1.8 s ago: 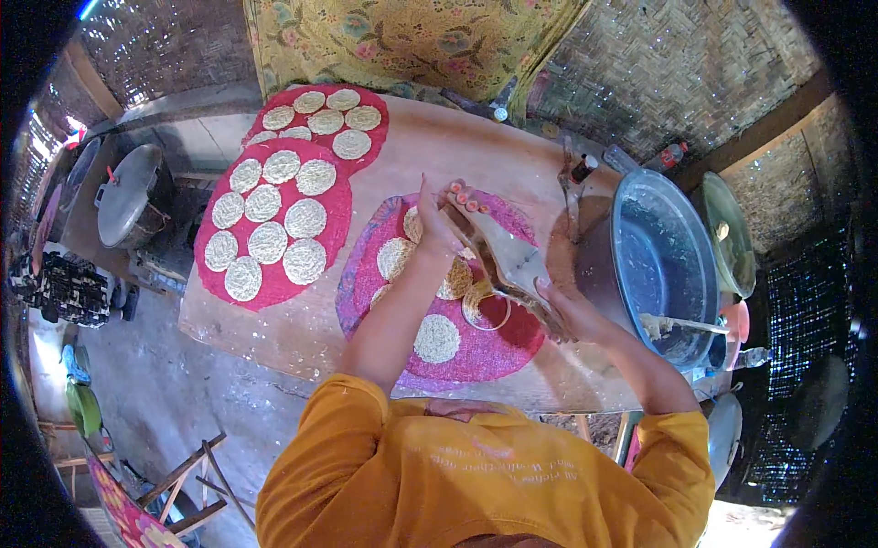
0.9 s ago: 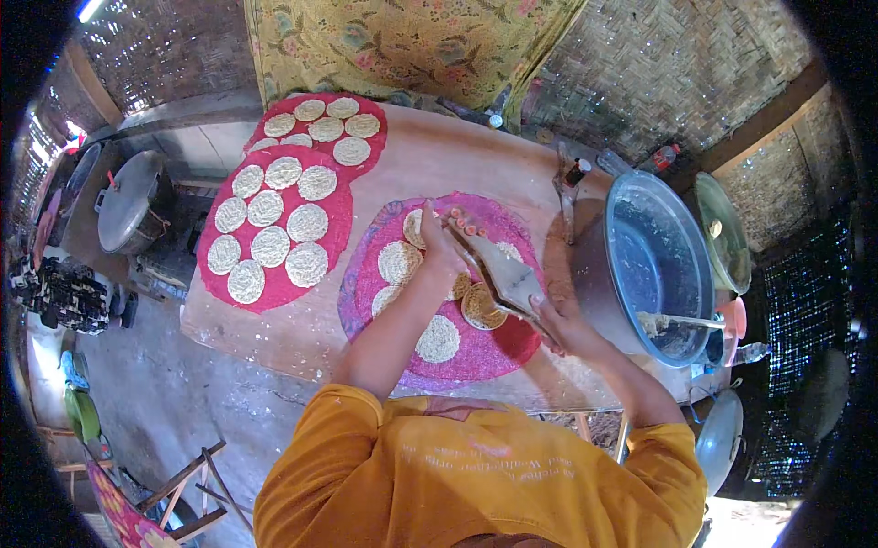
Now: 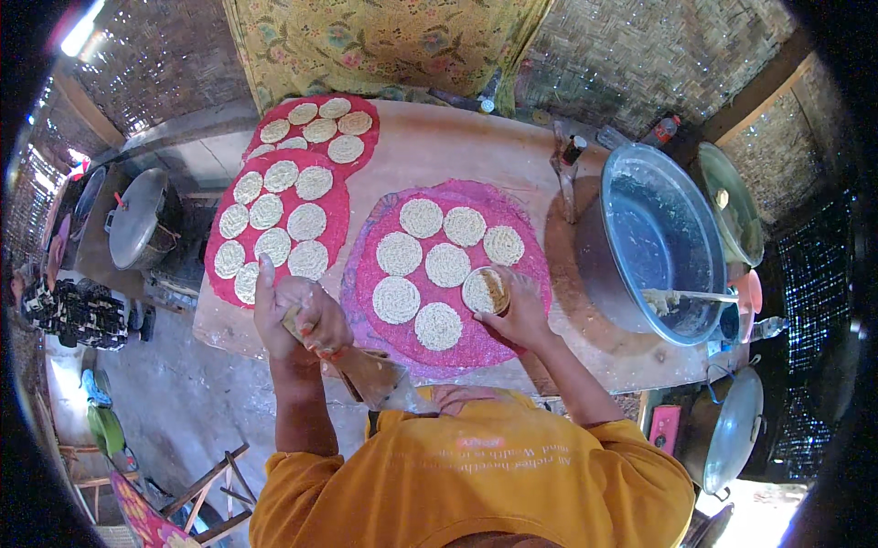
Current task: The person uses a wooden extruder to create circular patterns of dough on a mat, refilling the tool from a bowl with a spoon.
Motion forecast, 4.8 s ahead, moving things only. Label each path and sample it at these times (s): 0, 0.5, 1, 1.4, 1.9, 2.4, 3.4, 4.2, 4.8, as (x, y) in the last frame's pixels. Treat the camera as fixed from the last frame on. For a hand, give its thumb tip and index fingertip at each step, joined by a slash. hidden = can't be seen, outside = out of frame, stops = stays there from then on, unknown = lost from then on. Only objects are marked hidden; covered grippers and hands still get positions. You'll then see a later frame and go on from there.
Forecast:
wooden extruder handle with brass barrel: (351, 375) (360, 389) (400, 359) (490, 319) (490, 311) (499, 323) (463, 319) (603, 377) (652, 265)
wooden extruder plunger: (381, 378) (389, 390) (432, 361) (507, 301) (509, 297) (513, 311) (494, 297) (668, 399) (704, 221)
white plastic ring mold: (486, 290) (484, 340) stops
left hand: (255, 259)/(288, 324) (259, 275)/(312, 336) (271, 211)/(339, 270) (402, 217)/(433, 242) (418, 218)/(439, 246) (429, 225)/(441, 254) (431, 292)/(439, 255) (583, 367)/(597, 354) (676, 263)/(674, 220)
right hand: (482, 316)/(497, 266) (473, 362)/(504, 317) (497, 369)/(489, 338) (536, 312)/(534, 352) (532, 311)/(549, 345) (546, 314)/(530, 347) (556, 338)/(540, 335) (598, 499)/(569, 467) (761, 239)/(747, 229)

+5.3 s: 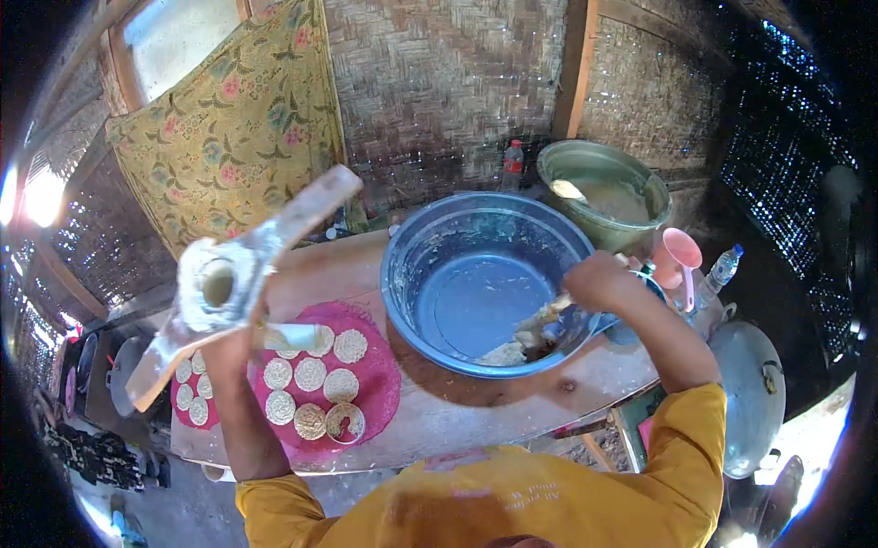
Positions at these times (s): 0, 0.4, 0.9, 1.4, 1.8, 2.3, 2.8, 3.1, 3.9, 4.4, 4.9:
wooden extruder handle with brass barrel: (219, 288) (339, 271) (201, 324) (195, 355) (187, 367) (198, 357) (215, 355) (253, 338) (374, 280) (359, 232) (377, 246)
wooden extruder plunger: (281, 337) (280, 354) (278, 371) (268, 388) (263, 396) (271, 386) (276, 387) (295, 378) (285, 305) (292, 296) (298, 288)
wooden dough spatula: (556, 307) (548, 270) (558, 333) (520, 308) (517, 325) (491, 304) (495, 298) (486, 305) (460, 271) (485, 243) (487, 274)
left hand: (252, 289)/(229, 267) (342, 267)/(327, 245) (232, 337)/(232, 321) (223, 371)/(211, 351) (218, 386)/(198, 361) (227, 374)/(208, 349) (246, 369)/(225, 344) (279, 353)/(262, 327) (396, 284)/(381, 255) (383, 234)/(373, 223) (385, 234)/(392, 228)
right hand: (582, 294)/(582, 293) (606, 271)/(591, 264) (589, 316)/(589, 315) (556, 301)/(553, 300) (548, 311)/(539, 311) (525, 304)/(515, 299) (528, 296)/(523, 294) (516, 305)/(512, 304) (539, 287)/(504, 261) (570, 289)/(544, 250) (569, 305)/(541, 272)

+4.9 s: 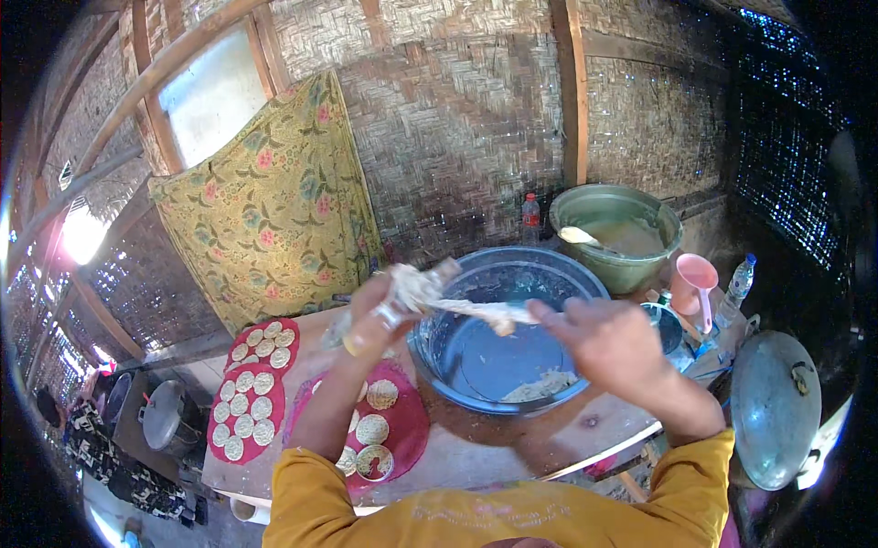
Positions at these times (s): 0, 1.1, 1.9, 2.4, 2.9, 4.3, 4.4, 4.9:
wooden extruder handle with brass barrel: (406, 295) (418, 278) (425, 287) (404, 288) (396, 273) (339, 456) (344, 463) (348, 462)
wooden extruder plunger: (339, 329) (351, 312) (324, 286) (327, 313) (350, 337) (349, 429) (344, 442) (385, 417)
wooden dough spatula: (494, 312) (479, 279) (500, 308) (494, 305) (480, 305) (574, 369) stops
left hand: (412, 284)/(419, 279) (433, 273)/(413, 253) (418, 272)/(411, 263) (426, 306)/(411, 287) (417, 278)/(411, 268) (359, 476)/(361, 455) (368, 485)/(373, 466) (238, 423)/(271, 348)
right hand: (568, 334)/(540, 307) (518, 334)/(509, 301) (548, 322)/(529, 318) (573, 337)/(540, 304) (562, 345)/(530, 309) (346, 463)/(344, 406) (342, 470)/(341, 415) (393, 423)/(359, 451)

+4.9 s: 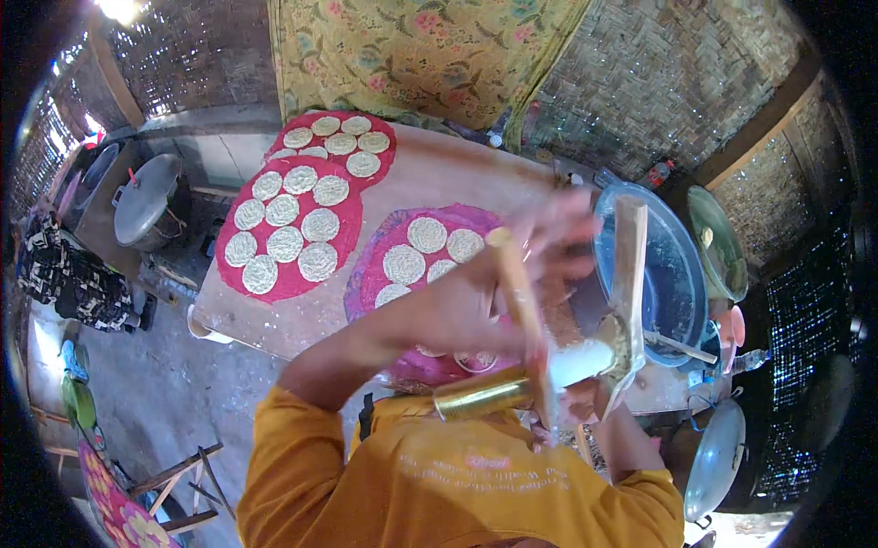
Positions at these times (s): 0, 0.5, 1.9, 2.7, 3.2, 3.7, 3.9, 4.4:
wooden extruder handle with brass barrel: (524, 377) (532, 337) (439, 304) (349, 362) (347, 357) (351, 349) (433, 331) (587, 323)
wooden extruder plunger: (617, 345) (584, 311) (475, 304) (382, 370) (379, 365) (390, 361) (485, 340) (649, 340)
white plastic ring mold: (476, 356) (476, 356) (476, 356) (522, 328) (518, 334) (516, 333) (461, 313) (461, 313)
left hand: (541, 361)/(584, 221) (513, 208)/(550, 220) (353, 172)/(387, 217) (272, 284)/(313, 309) (250, 275)/(308, 313) (246, 247)/(297, 286) (355, 183)/(418, 236) (368, 282)/(358, 278)
right hand: (627, 356)/(545, 367) (614, 334)/(557, 372) (534, 335)/(524, 324) (508, 353)/(539, 320) (511, 354)/(537, 324) (516, 352)/(543, 314) (487, 417)/(467, 361) (611, 375)/(576, 340)

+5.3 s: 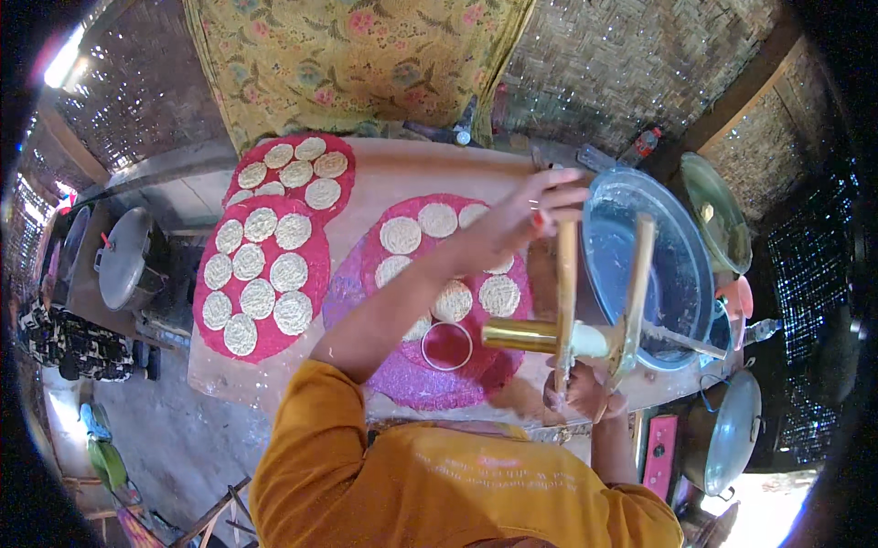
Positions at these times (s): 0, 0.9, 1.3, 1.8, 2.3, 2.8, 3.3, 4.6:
wooden extruder handle with brass barrel: (556, 336) (443, 320) (464, 322) (456, 327) (355, 368) (319, 421) (316, 418) (496, 307)
wooden extruder plunger: (621, 342) (477, 294) (491, 300) (477, 303) (395, 354) (346, 414) (344, 412) (517, 289)
white plastic ring mold: (446, 345) (446, 345) (446, 345) (446, 345) (446, 345) (448, 347) (490, 334) (487, 333)
left hand: (534, 214)/(562, 172) (358, 233)/(389, 234) (382, 245)/(408, 249) (362, 241)/(386, 247) (228, 259)/(276, 305) (232, 357)/(289, 368) (236, 353)/(292, 370) (422, 222)/(437, 241)
right hand: (613, 373)/(552, 357) (496, 318)/(492, 346) (515, 326)/(518, 348) (492, 333)/(510, 359) (471, 343)/(474, 322) (448, 369)/(468, 323) (487, 358)/(509, 317) (539, 302)/(549, 336)

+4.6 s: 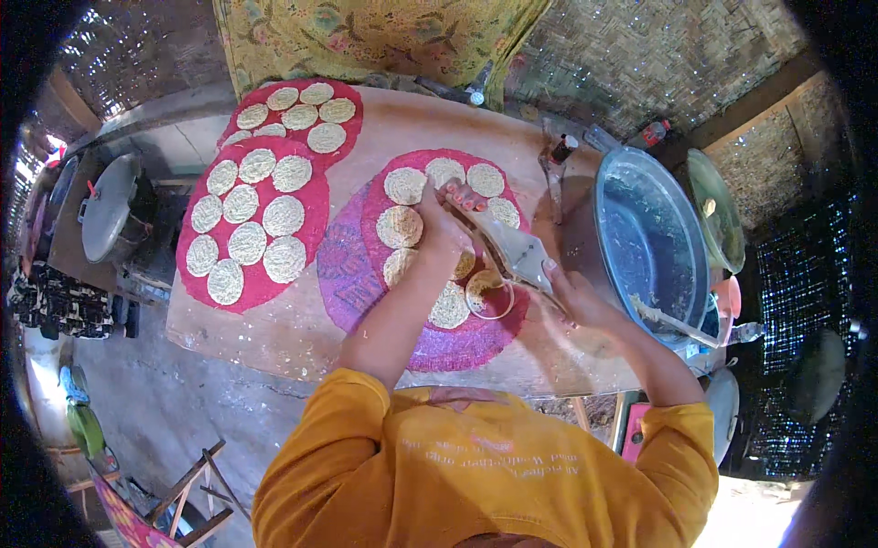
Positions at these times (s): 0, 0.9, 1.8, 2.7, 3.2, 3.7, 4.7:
wooden extruder handle with brass barrel: (501, 269) (503, 285) (363, 359) (375, 344) stops
wooden extruder plunger: (521, 253) (519, 274) (372, 342) (387, 332) stops
white plastic ring mold: (490, 295) (490, 295) (490, 295) (487, 295) (545, 322) (543, 320) hidden
round pink mesh mat: (446, 244) (446, 244) (446, 244) (446, 244) (446, 244) (451, 237) (222, 252)
left hand: (434, 173)/(449, 193) (443, 196)/(446, 214) (246, 254)/(267, 292) (298, 254)/(308, 269) (358, 229)/(345, 217) (374, 215)/(364, 183) (153, 285)/(147, 252)
right hand: (549, 266)/(553, 304) (545, 286)/(549, 312) (511, 322)/(518, 291) (479, 320)/(511, 276) (536, 337)/(564, 311) (530, 247)/(534, 244) (293, 179)/(301, 177)

